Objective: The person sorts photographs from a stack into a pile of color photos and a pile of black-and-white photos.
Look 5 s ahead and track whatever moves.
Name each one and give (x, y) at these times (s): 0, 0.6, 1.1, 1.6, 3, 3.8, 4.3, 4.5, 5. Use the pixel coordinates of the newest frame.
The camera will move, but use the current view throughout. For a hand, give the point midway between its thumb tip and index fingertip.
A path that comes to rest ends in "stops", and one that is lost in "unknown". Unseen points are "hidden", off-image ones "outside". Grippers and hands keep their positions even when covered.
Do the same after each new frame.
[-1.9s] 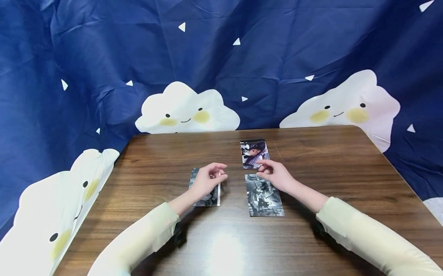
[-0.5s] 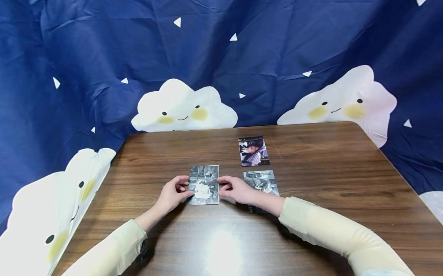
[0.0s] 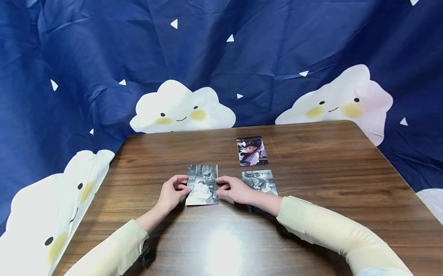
black-and-white photo of a figure in a white dress: (202, 185) (205, 180) (217, 176) (234, 176) (262, 190) stops
left hand: (194, 184) (196, 178) (208, 174) (224, 176) (251, 190) (250, 190) (250, 189) (248, 188) (212, 186)
right hand: (221, 186) (226, 177) (236, 170) (252, 168) (278, 184) (278, 184) (277, 183) (274, 180) (253, 177)

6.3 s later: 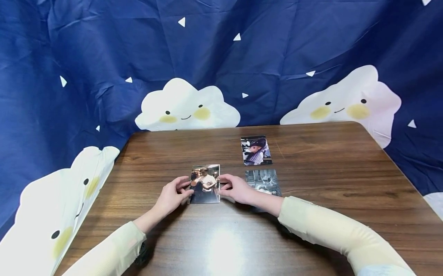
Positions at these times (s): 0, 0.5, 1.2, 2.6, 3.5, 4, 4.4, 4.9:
color photo of a couple: (205, 184) (206, 184) (204, 182) (230, 164) (255, 147) (258, 146) (256, 150) (257, 149)
left hand: (196, 184) (198, 184) (196, 184) (222, 169) (249, 155) (253, 155) (250, 158) (250, 159)
right hand: (223, 185) (223, 184) (223, 183) (247, 162) (271, 146) (273, 144) (271, 148) (269, 148)

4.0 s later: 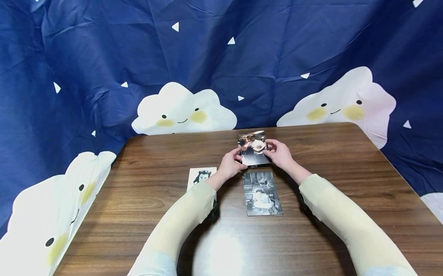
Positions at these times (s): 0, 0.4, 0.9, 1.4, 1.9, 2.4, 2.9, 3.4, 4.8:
left hand: (249, 157) (247, 161) (247, 162) (247, 162) (247, 162) (219, 169) (193, 186) (195, 189) (196, 181)
right hand: (270, 146) (268, 150) (265, 150) (265, 151) (266, 152) (260, 157) (234, 180) (223, 187) (225, 176)

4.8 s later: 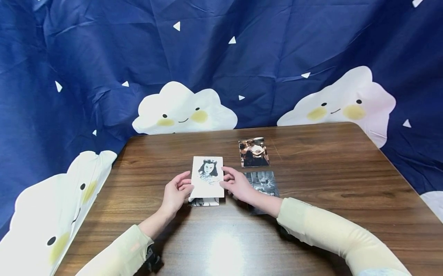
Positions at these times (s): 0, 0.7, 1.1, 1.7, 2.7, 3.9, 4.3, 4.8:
black-and-white portrait of a long-haired woman: (207, 177) (230, 174) (247, 178) (265, 187) (264, 193) stops
left hand: (198, 180) (220, 175) (236, 177) (253, 185) (253, 188) (194, 185) (196, 188) (198, 189)
right hand: (226, 175) (246, 166) (263, 169) (280, 178) (278, 184) (240, 181) (228, 188) (225, 188)

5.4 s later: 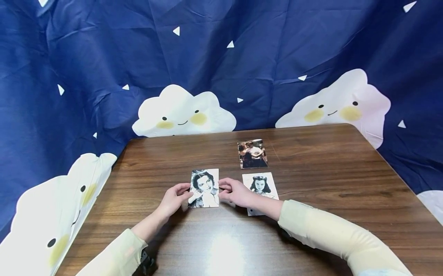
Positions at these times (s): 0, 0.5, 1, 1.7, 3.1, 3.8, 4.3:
black-and-white close-up portrait of a short-haired woman: (204, 188) (204, 188) (205, 187) (205, 187) (206, 183) (222, 167) (244, 177)
left hand: (197, 189) (197, 187) (198, 190) (198, 189) (199, 188) (213, 173) (233, 179)
right hand: (223, 189) (224, 188) (225, 189) (223, 190) (224, 187) (240, 164) (261, 171)

